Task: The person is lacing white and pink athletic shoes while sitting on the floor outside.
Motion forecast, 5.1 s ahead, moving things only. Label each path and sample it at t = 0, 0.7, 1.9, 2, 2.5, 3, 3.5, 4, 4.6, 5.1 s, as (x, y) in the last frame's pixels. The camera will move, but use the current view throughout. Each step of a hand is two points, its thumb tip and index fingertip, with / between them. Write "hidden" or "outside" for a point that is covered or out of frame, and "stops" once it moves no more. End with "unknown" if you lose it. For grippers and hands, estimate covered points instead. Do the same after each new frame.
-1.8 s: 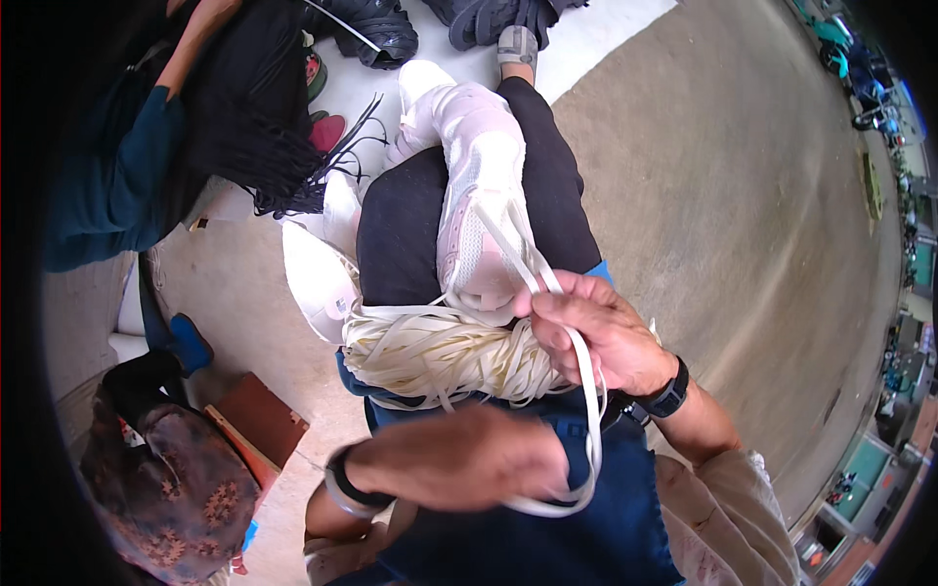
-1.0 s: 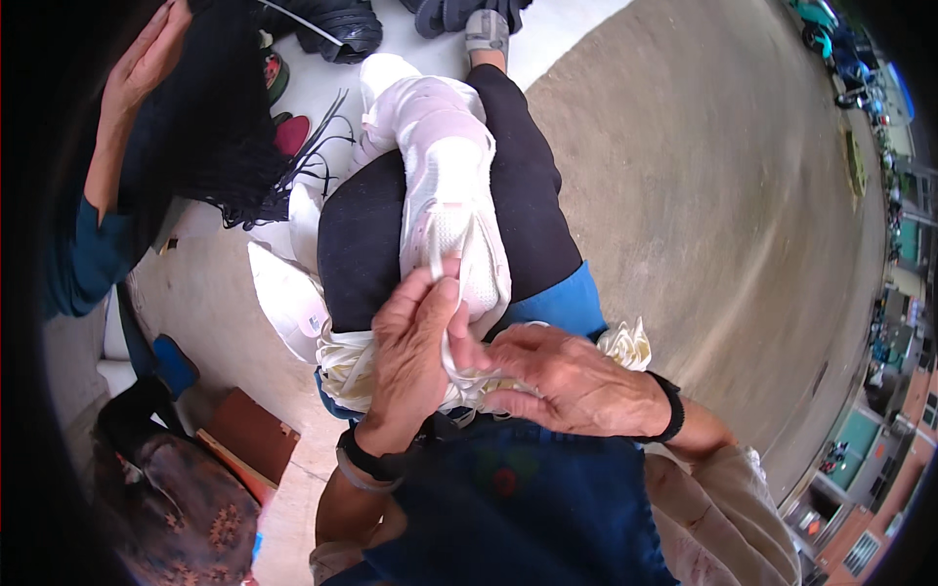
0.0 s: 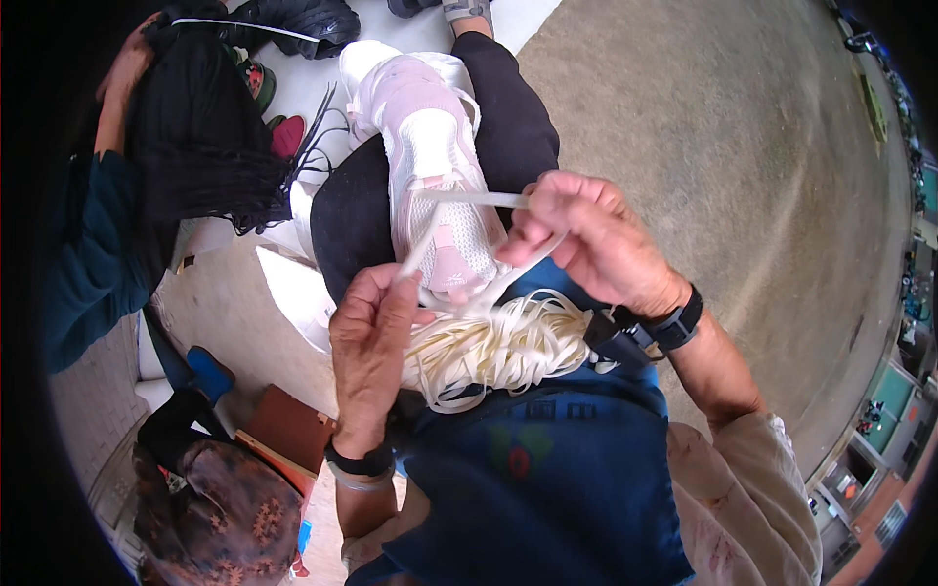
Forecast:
white shoelace: (457, 199) (440, 191) (444, 194) (448, 193) (444, 194) stops
left hand: (398, 281)/(411, 280) (147, 425)/(147, 418) (381, 221)/(370, 205) (395, 223)/(381, 214) (344, 220)/(345, 192) (387, 260)/(395, 262) (385, 251)/(391, 250) (384, 215)/(392, 216) (386, 206)/(385, 200) (393, 213)/(391, 207)
right hand: (538, 201)/(534, 226) (578, 153)/(572, 163) (539, 220)/(532, 208) (529, 216)/(525, 207) (537, 230)/(537, 219) (506, 210)/(497, 200) (493, 189)/(483, 179) (487, 184)/(489, 187) (484, 183)/(489, 194) (479, 197)/(487, 184)

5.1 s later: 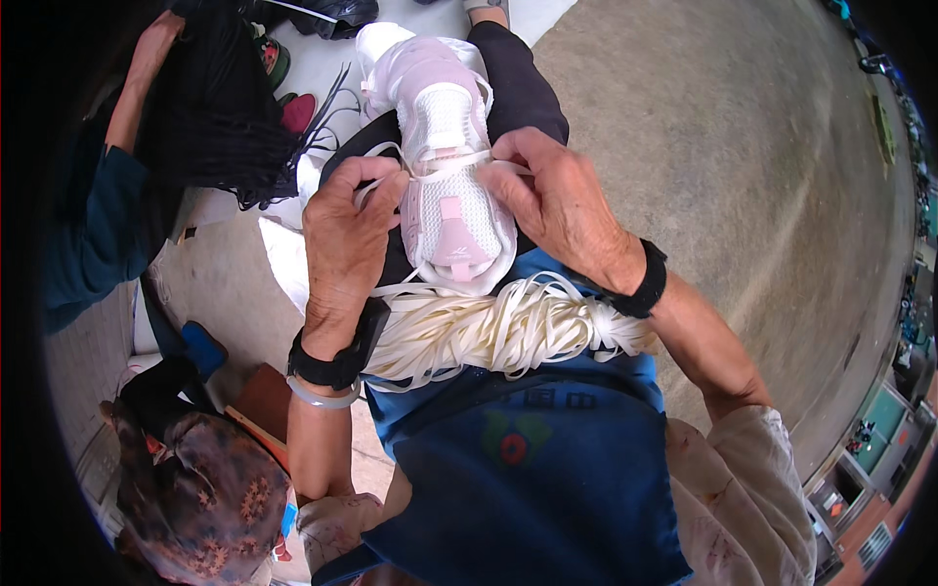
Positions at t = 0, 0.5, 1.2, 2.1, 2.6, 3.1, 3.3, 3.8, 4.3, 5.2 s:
white shoelace: (450, 168) (451, 167) (438, 165) (449, 156) (448, 156) (455, 156) (454, 158) (465, 152) (465, 151) (452, 168)
left hand: (402, 184)/(400, 179) (405, 176)/(400, 175) (433, 206)/(403, 148) (400, 198)/(381, 157) (406, 193)/(402, 186) (395, 172)/(390, 172) (395, 170)/(388, 170) (402, 181)/(398, 188) (409, 186)/(406, 168) (406, 222)/(388, 228)
right hand: (490, 173)/(498, 162) (505, 190)/(500, 172) (481, 195)/(482, 176) (432, 194)/(439, 176) (432, 190)/(440, 176) (429, 189)/(439, 177) (427, 191)/(436, 179) (426, 191)/(435, 182) (442, 202)/(449, 187) (503, 258)/(506, 271)

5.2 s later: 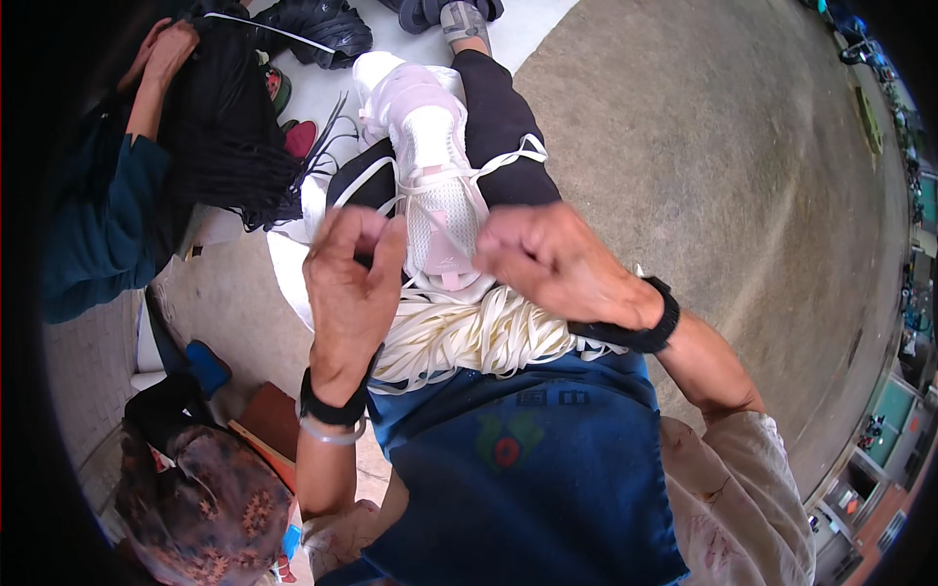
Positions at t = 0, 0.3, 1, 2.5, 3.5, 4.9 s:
white shoelace: (440, 182) (459, 209) (502, 256) (428, 260) (429, 253) (445, 281)
left hand: (401, 232)/(385, 238) (441, 197)/(487, 237) (567, 414)/(572, 396) (444, 241)/(460, 254) (448, 328)/(448, 324) (495, 410)/(508, 401)
right hand: (487, 259)/(490, 271) (524, 507)/(535, 489) (634, 354)/(609, 382) (515, 459)/(516, 441) (476, 209)/(482, 196) (444, 315)/(455, 310)

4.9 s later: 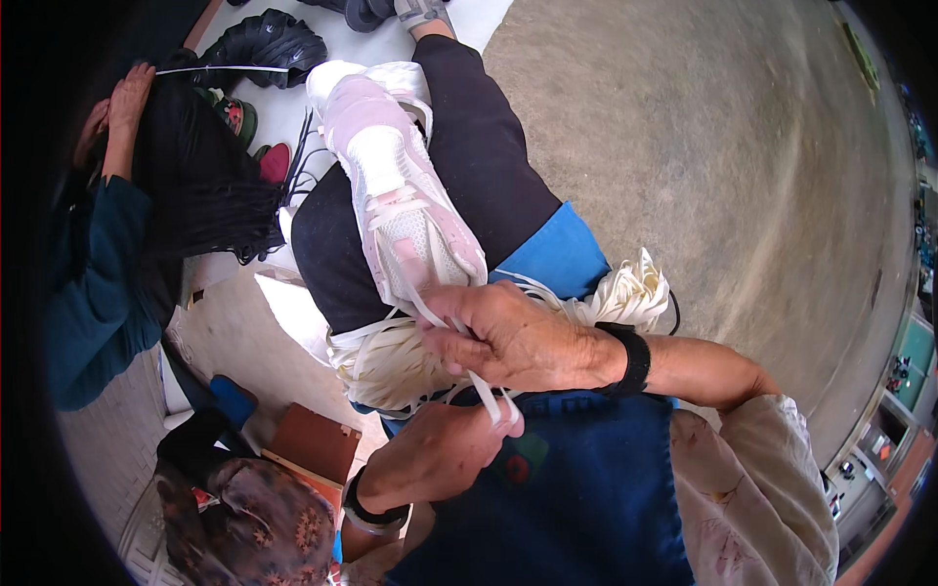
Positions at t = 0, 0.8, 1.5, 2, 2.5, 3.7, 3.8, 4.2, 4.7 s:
white shoelace: (425, 306) (404, 291) (410, 223) (409, 223) (408, 227) (400, 221) (402, 220) stops
left hand: (497, 431)/(509, 421) (384, 294)/(426, 251) (206, 415)/(214, 418) (160, 452)/(156, 434) (343, 263)/(352, 241) (321, 249)/(315, 225) (314, 264)/(299, 233) (365, 273)/(369, 265) (358, 253)/(363, 245)
right hand: (428, 345)/(441, 334) (441, 366)/(451, 354) (577, 154)/(590, 177) (558, 226)/(524, 222) (516, 210)/(506, 203) (487, 224)/(470, 213) (476, 210)/(463, 202) (469, 209)/(461, 205) (463, 202)/(463, 205)

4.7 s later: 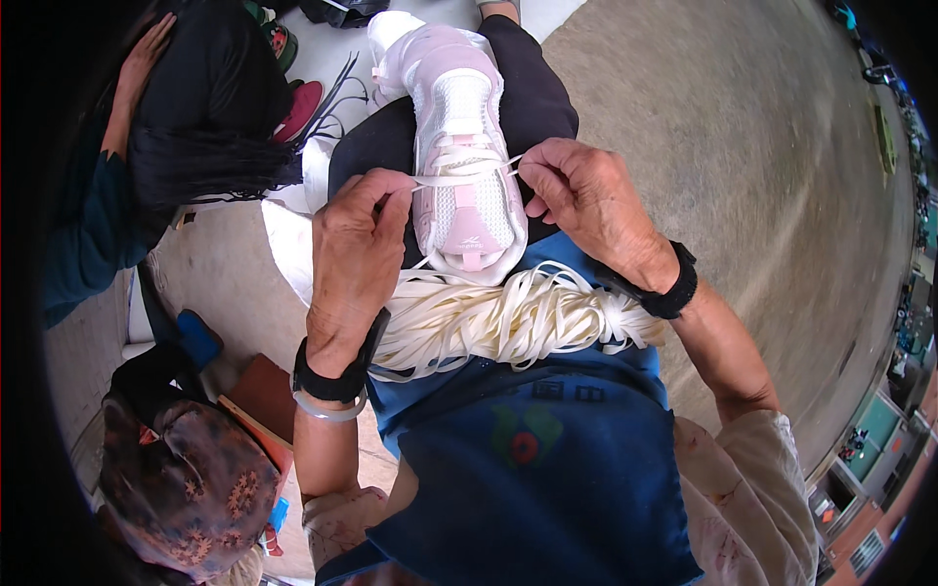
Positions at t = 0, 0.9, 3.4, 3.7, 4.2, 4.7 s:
white and pink shoe upper: (465, 173) (466, 169) (484, 198) (488, 184) (467, 177) (469, 185)
white shoelace: (463, 177) (469, 168) (495, 193) (499, 177) (462, 176) (464, 182)
left hand: (400, 195)/(406, 189) (418, 185)/(417, 184) (444, 275)/(449, 260) (440, 253)/(442, 238) (421, 228)/(424, 218) (450, 230)/(451, 212)
right hand: (526, 171)/(521, 175) (518, 201)/(524, 174) (573, 284)/(554, 273) (552, 341)/(536, 328) (503, 208)/(500, 192) (496, 217)/(491, 207)

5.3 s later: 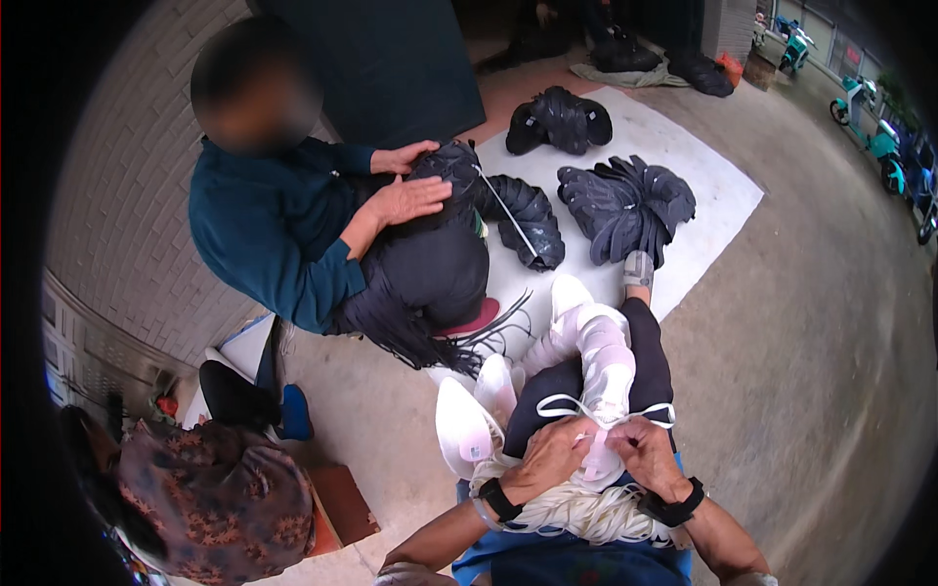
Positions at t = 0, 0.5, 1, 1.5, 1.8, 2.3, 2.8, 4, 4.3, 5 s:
left hand: (587, 439)/(592, 428) (594, 441)/(598, 429) (593, 443)/(599, 429) (594, 444)/(598, 432) (594, 444)/(594, 434) (591, 452)/(592, 441) (592, 450)/(594, 434) (538, 405)/(539, 399) (461, 265)/(452, 251) (424, 220)/(416, 218)

